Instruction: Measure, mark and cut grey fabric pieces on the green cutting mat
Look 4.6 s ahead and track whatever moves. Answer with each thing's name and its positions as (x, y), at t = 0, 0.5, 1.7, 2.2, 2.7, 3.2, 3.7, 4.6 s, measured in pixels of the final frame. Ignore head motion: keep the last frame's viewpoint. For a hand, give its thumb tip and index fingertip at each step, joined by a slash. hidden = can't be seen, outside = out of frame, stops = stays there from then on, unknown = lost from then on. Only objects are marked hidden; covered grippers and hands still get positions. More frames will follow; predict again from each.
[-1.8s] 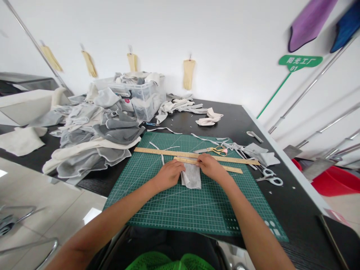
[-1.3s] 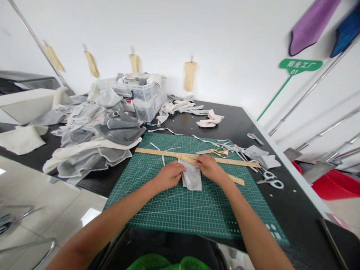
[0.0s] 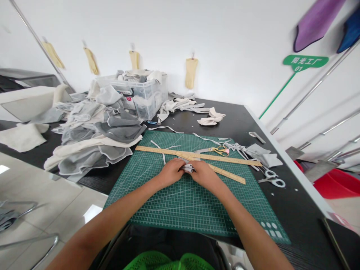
small grey fabric piece: (189, 167) (188, 168) (184, 167) (184, 168) (185, 167) (187, 168) (187, 169) (189, 175)
left hand: (183, 169)/(184, 171) (183, 170)/(186, 164) (178, 166)/(182, 166) (177, 170)/(181, 173) (174, 170)/(178, 175) (175, 172)/(179, 174) stops
right hand: (190, 170)/(188, 173) (190, 170)/(185, 172) (182, 170)/(186, 169) (183, 175)/(181, 176) (178, 182)/(180, 181) (179, 184)/(179, 189) (182, 182)/(180, 178) (201, 196)/(200, 176)

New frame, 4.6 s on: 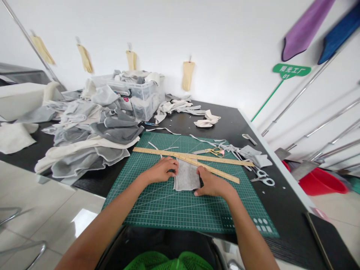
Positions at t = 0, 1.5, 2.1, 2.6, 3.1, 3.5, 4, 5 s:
short wooden ruler: (206, 167) (206, 167) (206, 167) (205, 167) (207, 172) (207, 173) (208, 177) (207, 183)
left hand: (175, 175)/(176, 176) (181, 177)/(176, 176) (180, 180)/(175, 176) (177, 183)/(176, 177) (177, 183)/(179, 173) (178, 184)/(178, 176) (178, 183)/(172, 183) (176, 184)/(181, 177)
right hand: (198, 196)/(198, 177) (197, 195)/(194, 188) (183, 184)/(193, 168) (201, 171)/(203, 167) (211, 174)/(204, 170) (212, 175)/(205, 172) (213, 178)/(204, 174) (199, 182)/(193, 181)

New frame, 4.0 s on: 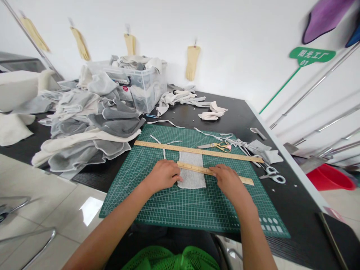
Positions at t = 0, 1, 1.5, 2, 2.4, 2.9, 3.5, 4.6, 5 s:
short wooden ruler: (214, 173) (213, 180) (208, 178) stops
left hand: (183, 179)/(176, 178) (180, 180)/(186, 173) (179, 180)/(183, 175) (179, 179)/(182, 177) (178, 178)/(182, 177) (178, 179)/(182, 177) (198, 193)/(197, 175) (209, 209)/(196, 184) (206, 206)/(197, 186)
right hand: (220, 174)/(209, 170) (205, 178)/(198, 177) (210, 179)/(200, 178) (203, 182)/(206, 184) (211, 178)/(210, 183) (203, 175)/(198, 175) (199, 176)/(197, 179) (199, 177)/(194, 177) (199, 177)/(194, 176)

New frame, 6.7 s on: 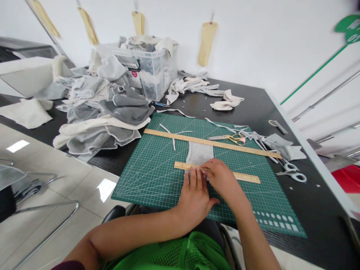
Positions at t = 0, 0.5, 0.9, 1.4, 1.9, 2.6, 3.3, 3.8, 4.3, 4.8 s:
right hand: (207, 169)/(201, 170) (207, 169)/(201, 170) (206, 168)/(201, 170) (206, 169)/(201, 169) (207, 170)/(202, 170) (208, 169)/(201, 169) (208, 170)/(201, 170) (212, 169)/(203, 164) (218, 169)/(214, 169) (218, 169)/(214, 168)

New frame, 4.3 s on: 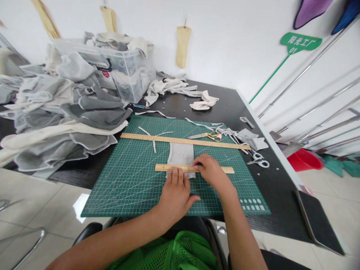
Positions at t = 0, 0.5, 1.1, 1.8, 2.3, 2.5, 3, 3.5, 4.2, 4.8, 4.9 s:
pink tailor's chalk: (219, 137) (219, 137) (219, 137) (219, 137) (219, 137) (219, 137) (219, 137) (219, 137) (220, 136) (210, 140) (203, 148)
right hand: (197, 166)/(194, 166) (198, 166)/(194, 166) (197, 166)/(195, 166) (203, 165)/(198, 164) (220, 172)/(214, 167) (220, 172)/(214, 167) (222, 162)/(219, 159) (225, 131)/(222, 132) (221, 137)/(220, 137) (211, 137)/(212, 137) (204, 147)/(204, 146)

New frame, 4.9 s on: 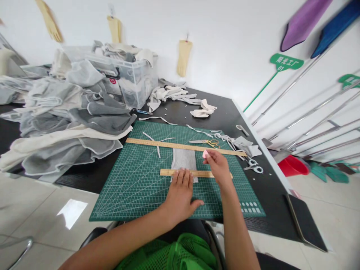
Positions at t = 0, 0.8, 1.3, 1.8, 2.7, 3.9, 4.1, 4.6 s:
pink tailor's chalk: (205, 154) (199, 168) (200, 166) (197, 165) (192, 168) (192, 168) (196, 164) (207, 164)
left hand: (205, 202)/(193, 175) (187, 175)/(190, 176) stops
right hand: (206, 154)/(205, 153) (200, 166)/(200, 169) (200, 165)/(200, 168) (203, 172)/(195, 171) (195, 175)/(189, 172) (194, 174)/(189, 171) (198, 174)/(193, 169) (210, 175)/(205, 168)

